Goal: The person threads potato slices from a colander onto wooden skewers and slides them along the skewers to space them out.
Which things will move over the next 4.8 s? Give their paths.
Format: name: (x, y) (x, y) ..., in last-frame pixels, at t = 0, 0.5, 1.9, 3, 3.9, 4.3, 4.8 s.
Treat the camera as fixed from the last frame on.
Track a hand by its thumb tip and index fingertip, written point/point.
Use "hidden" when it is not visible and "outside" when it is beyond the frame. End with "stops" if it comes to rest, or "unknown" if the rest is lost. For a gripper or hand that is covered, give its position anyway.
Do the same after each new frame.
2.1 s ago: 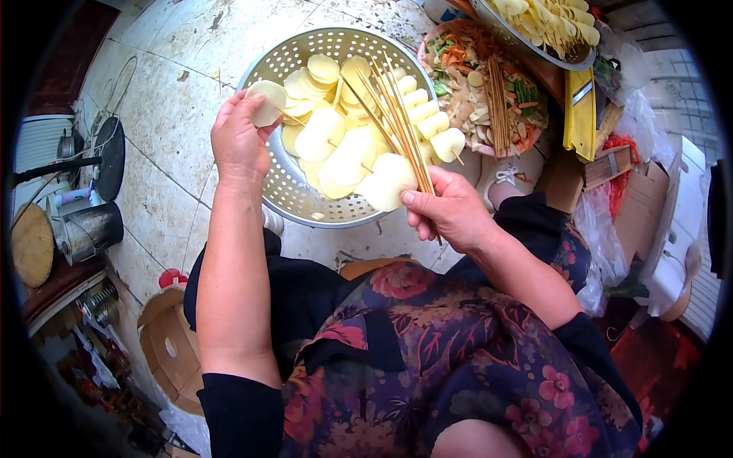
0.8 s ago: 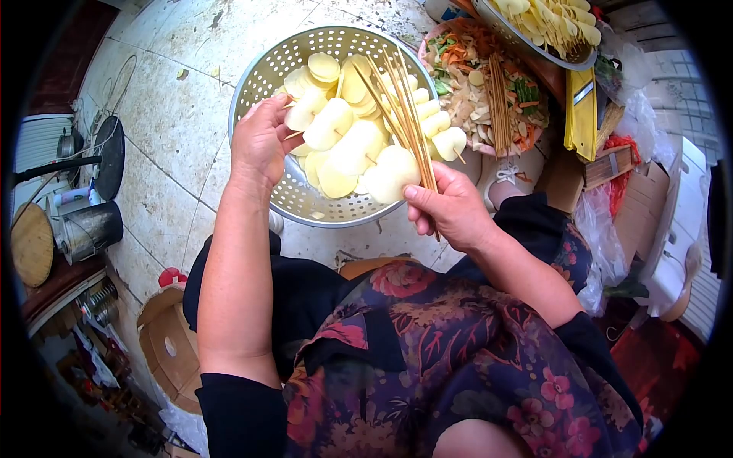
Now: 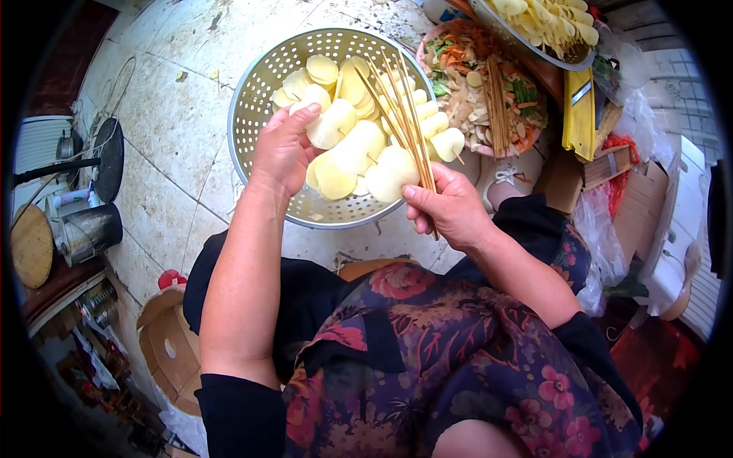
bundle of wooden skewers: (409, 133) (414, 132) (468, 111) (469, 118) (380, 146) (378, 150) (391, 149)
wooden skewer with potato slices: (352, 142) (359, 141) (423, 106) stops
potato slice: (313, 103) (317, 102) (391, 74) stops
potato slice: hidden hidden hidden hidden hidden (320, 165) (292, 122)
left hand: (317, 107)/(321, 100) (335, 113)/(333, 103) (357, 164)/(348, 147) (413, 150)/(399, 133) (335, 176)/(317, 160) (327, 170)/(318, 158) (278, 119)/(277, 109)
right hand: (405, 189)/(402, 185) (410, 184)/(406, 182) (472, 148)/(466, 150) (466, 153)/(462, 157) (408, 194)/(401, 190) (403, 195)/(400, 196) (400, 198)/(394, 196)

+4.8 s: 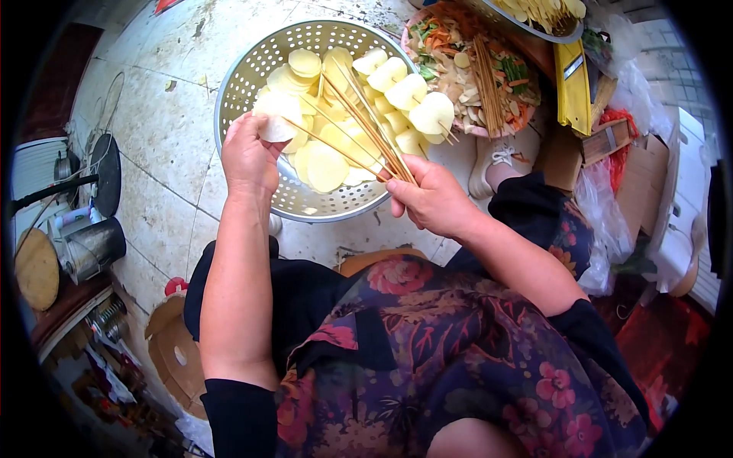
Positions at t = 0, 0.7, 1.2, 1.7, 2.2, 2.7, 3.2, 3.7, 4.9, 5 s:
bundle of wooden skewers: (376, 135) (382, 129) (379, 128) (388, 125) (396, 121) (395, 124) (392, 124) (390, 129) (397, 129) (397, 129)
wooden skewer: (334, 149) (341, 147) (338, 150) (343, 135) (347, 129) (337, 135) (336, 140) (324, 145) (331, 141) (331, 141)
potato slice: (276, 118) (292, 120) (294, 121) (333, 129) (376, 158) (374, 162) (373, 165) (371, 172) (378, 169) (378, 169)
left hand: (261, 116)/(260, 107) (271, 112)/(272, 104) (277, 113)/(278, 105) (315, 117)/(322, 111) (353, 136)/(358, 135) (324, 169)/(306, 156) (313, 163)/(306, 160) (253, 113)/(254, 105) (244, 105)/(242, 96) (248, 104)/(249, 95)
right hand: (390, 185)/(383, 183) (395, 181)/(388, 177) (392, 183)/(387, 180) (393, 174)/(389, 174) (390, 168)/(386, 165) (388, 172)/(387, 171) (385, 173)/(385, 172) (387, 180)/(385, 180) (392, 176)/(391, 177) (393, 176)/(391, 176)

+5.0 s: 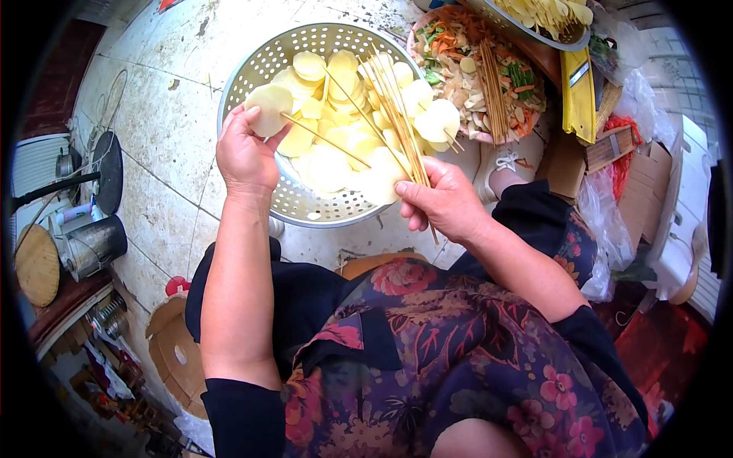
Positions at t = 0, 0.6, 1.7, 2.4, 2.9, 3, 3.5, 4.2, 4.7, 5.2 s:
wooden skewer: (337, 148) (333, 151) (349, 131) (347, 136) (341, 137) (339, 139) (327, 152) (334, 150) (332, 153) (345, 144)
potato slice: (268, 110) (272, 114) (363, 136) (359, 139) (356, 141) (355, 142) (347, 154) (352, 151) (349, 154) (357, 150)
potato slice: hidden hidden hidden hidden hidden (310, 154) (256, 112) (259, 114) (272, 120) (320, 128)
left hand: (252, 109)/(253, 99) (250, 109)/(247, 102) (317, 129)/(314, 131) (330, 173)/(318, 153) (308, 161)/(310, 146) (305, 155)/(308, 141) (247, 110)/(247, 101) (249, 114)/(249, 106) (251, 113)/(255, 105) (303, 113)/(313, 111)

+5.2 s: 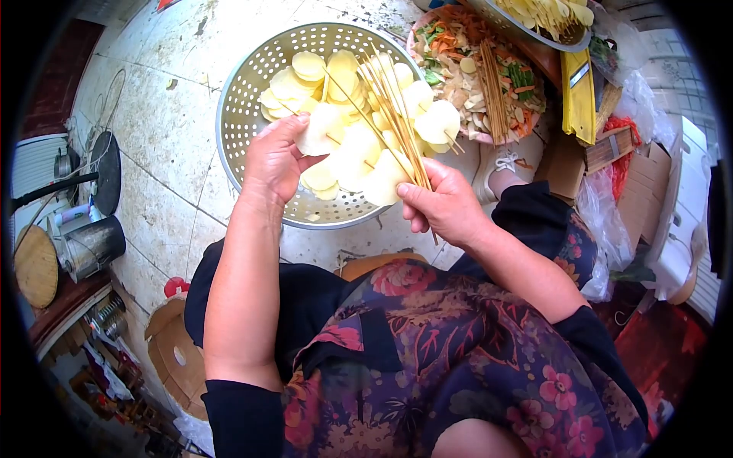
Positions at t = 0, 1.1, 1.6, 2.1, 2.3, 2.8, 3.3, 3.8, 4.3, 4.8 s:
bundle of wooden skewers: (404, 137) (446, 112) (436, 121) (418, 135) (418, 135) (421, 136) (419, 138) (417, 139) (417, 137) (472, 99)
wooden skewer: (345, 145) (377, 104) (368, 120) (344, 148) (344, 148) (348, 145) (350, 145) (352, 145) (353, 143) (409, 86)
potato slice: (387, 179) (416, 146) (411, 156) (398, 178) (398, 180) (402, 178) (400, 178) (399, 178) (399, 176) (445, 125)
potato slice: (357, 151) (387, 115) (378, 127) (363, 153) (363, 153) (367, 151) (367, 152) (367, 153) (367, 151) (418, 94)
potato slice: (320, 129) (356, 85) (345, 101) (324, 133) (325, 134) (329, 131) (330, 130) (332, 129) (333, 127) (392, 67)
potato slice: hidden hidden (317, 138) (257, 108) (254, 108) (258, 99) (276, 106) (295, 107) (300, 108) (370, 46)
left hand: (302, 114)/(312, 112) (367, 155)/(342, 144) (334, 136)/(328, 131) (251, 104)/(254, 94) (248, 102)/(251, 91) (255, 98)/(248, 88) (256, 97)/(260, 89) (282, 98)/(291, 96) (288, 97)/(298, 95) (297, 101)/(297, 100)
right hand: (400, 187)/(394, 183) (435, 152)/(428, 153) (429, 162)/(423, 164) (416, 184)/(411, 186) stops

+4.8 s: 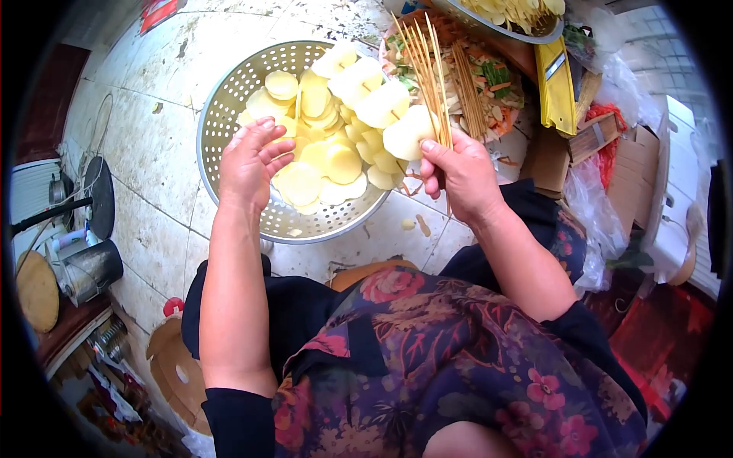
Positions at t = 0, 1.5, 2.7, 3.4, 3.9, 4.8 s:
bundle of wooden skewers: (435, 103) (409, 91) (347, 150) (351, 147) (353, 152) (362, 150)
wooden skewer: hidden hidden (314, 174) (328, 174) (328, 177) (325, 158)
potato slice: (410, 133) (421, 98) stops
potato slice: (334, 62) (333, 84) stops
potato slice: hidden hidden (259, 145) (282, 147) (284, 149) (353, 183)
left hand: (268, 123)/(269, 121) (299, 193)/(287, 172) (251, 144)/(253, 127) (264, 142)/(269, 129) (269, 138)/(272, 131) (334, 161)/(333, 161)
right hand: (424, 142)/(419, 144) (414, 140)/(411, 135) (367, 200)/(363, 200) (372, 197)/(370, 199) (371, 200)/(369, 202) (366, 193)/(364, 189)

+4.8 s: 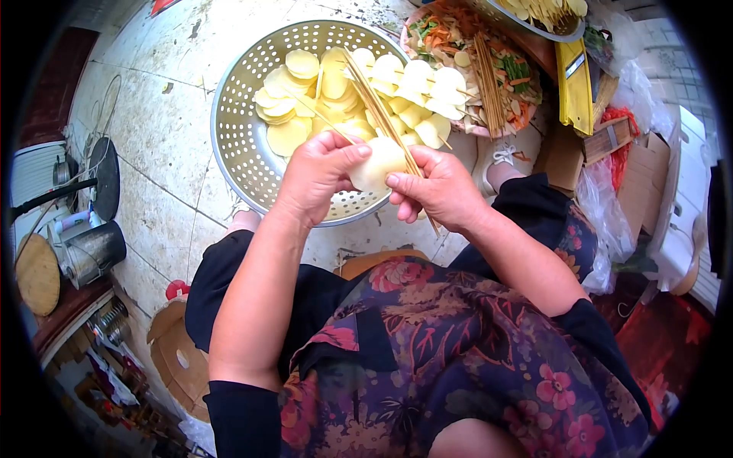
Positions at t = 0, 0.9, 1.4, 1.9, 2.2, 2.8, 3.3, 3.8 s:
bundle of wooden skewers: (388, 132) (412, 116) (407, 121) (398, 133) stops
wooden skewer: (349, 139) (352, 119) (348, 128) (339, 146) stops
potato slice: (377, 166) (392, 150) (389, 158) (384, 171) stops
potato slice: hidden hidden (303, 157) (290, 135) (295, 135) (263, 120) (252, 118) (272, 116)
left hand: (359, 142)/(356, 142) (310, 168)/(293, 151) (299, 156)/(295, 153) (281, 126)/(282, 120) (286, 127)/(285, 121) (245, 114)/(256, 103) (235, 111)/(241, 101) (250, 107)/(257, 98)
right hand: (391, 176)/(387, 173) (407, 159)/(402, 159) (403, 165)/(399, 166) (399, 178)/(395, 178) stops

